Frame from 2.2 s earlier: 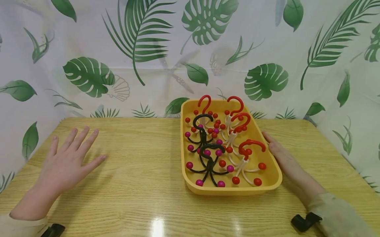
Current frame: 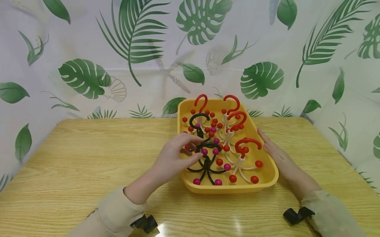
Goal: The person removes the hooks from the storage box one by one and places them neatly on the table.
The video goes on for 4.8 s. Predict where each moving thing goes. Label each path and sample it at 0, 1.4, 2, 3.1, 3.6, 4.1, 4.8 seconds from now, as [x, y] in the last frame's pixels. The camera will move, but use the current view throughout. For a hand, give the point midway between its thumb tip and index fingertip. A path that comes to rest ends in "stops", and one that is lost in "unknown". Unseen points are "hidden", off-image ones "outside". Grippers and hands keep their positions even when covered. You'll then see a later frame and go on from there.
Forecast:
black hook with pink balls: [207, 162] [196, 146] [160, 131] [132, 125] stops
left hand: [208, 146] [202, 124] [168, 107] [140, 106] [135, 104] [133, 106] [139, 102]

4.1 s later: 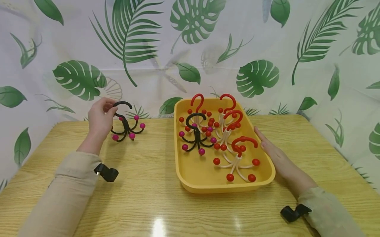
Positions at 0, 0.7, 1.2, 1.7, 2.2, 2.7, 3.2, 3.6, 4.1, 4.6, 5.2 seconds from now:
black hook with pink balls: [197, 135] [197, 135] [197, 135] [197, 135] [197, 135] [197, 134] [197, 134] [197, 130] [191, 123] [177, 115] [159, 116]
left hand: [129, 106] [135, 102] [168, 106] [194, 116] [197, 120] [198, 120] [201, 118] [201, 114] [194, 104] [180, 97] [161, 97]

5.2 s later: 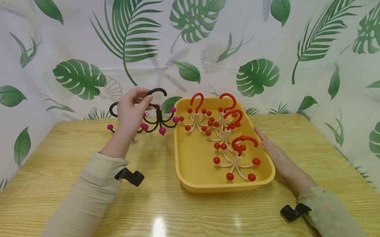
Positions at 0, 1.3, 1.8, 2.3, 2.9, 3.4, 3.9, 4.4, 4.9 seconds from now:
black hook with pink balls: [159, 115] [152, 124] stops
left hand: [161, 96] [155, 107] [153, 108] [154, 107] [192, 113] [234, 135] [242, 141] [242, 141] [239, 129]

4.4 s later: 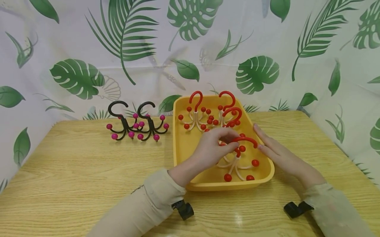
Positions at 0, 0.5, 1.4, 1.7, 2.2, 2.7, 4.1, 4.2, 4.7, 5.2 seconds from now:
red and white hook: [236, 161] [234, 153] [181, 139] [161, 140] [134, 142] [121, 143] [118, 146] stops
left hand: [242, 139] [238, 128] [182, 112] [161, 113] [134, 118] [121, 120] [119, 127] [119, 127] [117, 127] [126, 111]

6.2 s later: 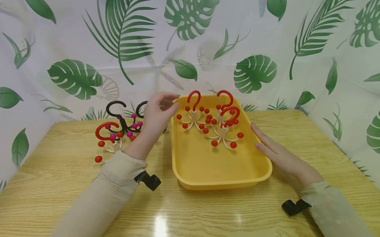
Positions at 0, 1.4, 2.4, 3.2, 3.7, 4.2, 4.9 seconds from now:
red and white hook: [194, 116] [194, 116] [195, 116] [196, 118] [179, 125] [157, 133] [143, 143]
left hand: [185, 102] [201, 99] [204, 97] [205, 94] [187, 97] [163, 107] [148, 120]

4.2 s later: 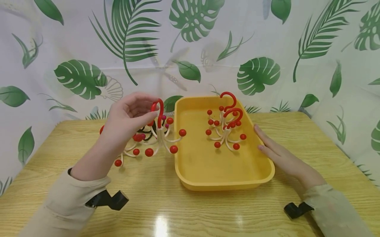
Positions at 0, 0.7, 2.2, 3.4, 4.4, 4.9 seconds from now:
red and white hook: [160, 134] [147, 143] [150, 148] stops
left hand: [167, 108] [151, 120] [152, 127] [178, 114] [231, 110] [234, 114]

